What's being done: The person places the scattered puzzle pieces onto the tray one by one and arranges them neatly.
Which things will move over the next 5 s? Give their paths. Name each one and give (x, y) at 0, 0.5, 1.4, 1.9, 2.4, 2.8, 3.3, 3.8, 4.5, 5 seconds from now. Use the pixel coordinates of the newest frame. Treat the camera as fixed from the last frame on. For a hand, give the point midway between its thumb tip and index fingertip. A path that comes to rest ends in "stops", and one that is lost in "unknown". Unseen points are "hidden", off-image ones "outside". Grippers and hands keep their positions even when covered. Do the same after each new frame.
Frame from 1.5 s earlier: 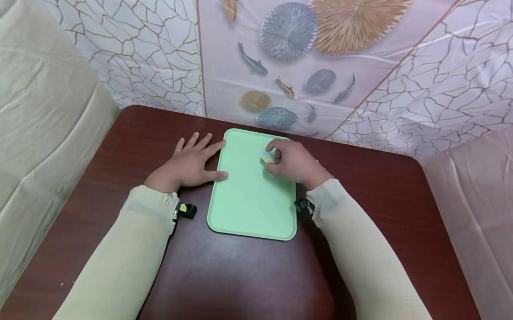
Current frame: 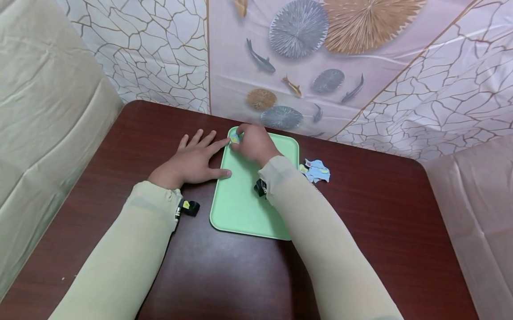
right hand: (239, 140) (239, 142) (270, 148) (293, 151) (311, 161) (316, 171) (317, 175) (317, 175) (317, 174) (312, 167)

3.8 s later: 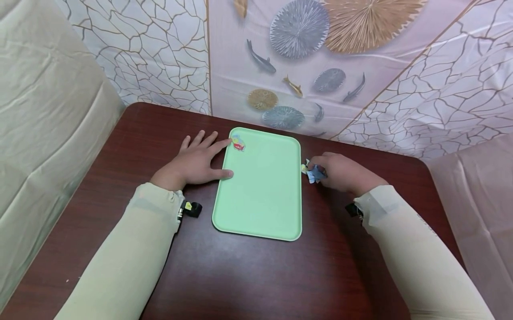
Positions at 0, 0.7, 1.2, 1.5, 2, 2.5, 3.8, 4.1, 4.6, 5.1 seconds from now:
long light blue puzzle piece: (317, 172) (315, 171) (310, 164) (304, 159) (286, 153) (270, 149) (251, 141) (252, 143) stops
right hand: (319, 175) (319, 174) (314, 167) (306, 161) (292, 155) (276, 152) (256, 142) (259, 143) (271, 144) (289, 142)

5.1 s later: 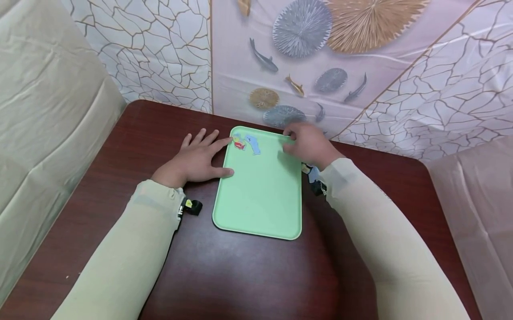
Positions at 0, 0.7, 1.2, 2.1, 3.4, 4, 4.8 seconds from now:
blue puzzle piece with pink spot: hidden (313, 164) (313, 164) (314, 164) (301, 152) (282, 151) (270, 144)
right hand: (290, 141) (315, 152) (321, 161) (322, 164) (307, 155) (291, 156) (280, 151)

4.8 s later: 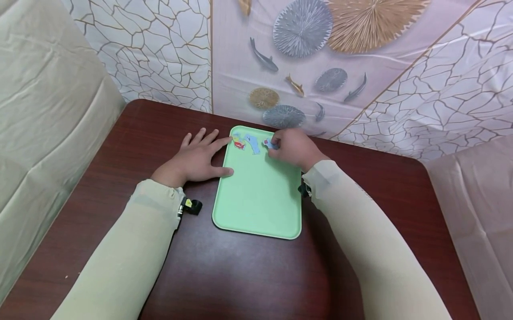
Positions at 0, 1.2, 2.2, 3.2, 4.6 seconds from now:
right hand: (279, 151) (276, 148) (299, 146) (320, 164) (324, 167)

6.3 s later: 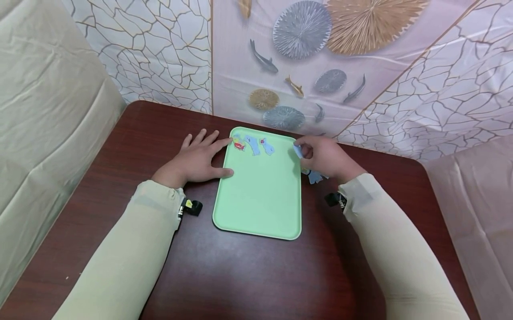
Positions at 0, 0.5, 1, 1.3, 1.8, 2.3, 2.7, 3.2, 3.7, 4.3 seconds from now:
blue puzzle piece with thin tail: (298, 151) (288, 150) (281, 149) stops
right hand: (304, 153) (294, 152) (287, 151) (286, 151) (285, 150) (285, 148) (285, 149) (288, 149) (296, 151) (309, 154)

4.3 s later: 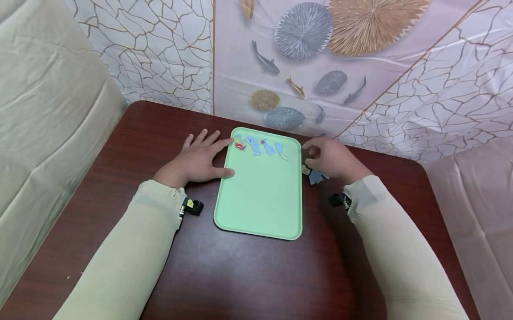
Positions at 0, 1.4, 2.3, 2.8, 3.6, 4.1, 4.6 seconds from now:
small blue puzzle piece: (325, 174) (323, 170) (322, 170) (323, 166) (317, 162) (305, 160) (292, 160)
right hand: (310, 155) (325, 171) (324, 171) (324, 169) (318, 163) (306, 161) (293, 161)

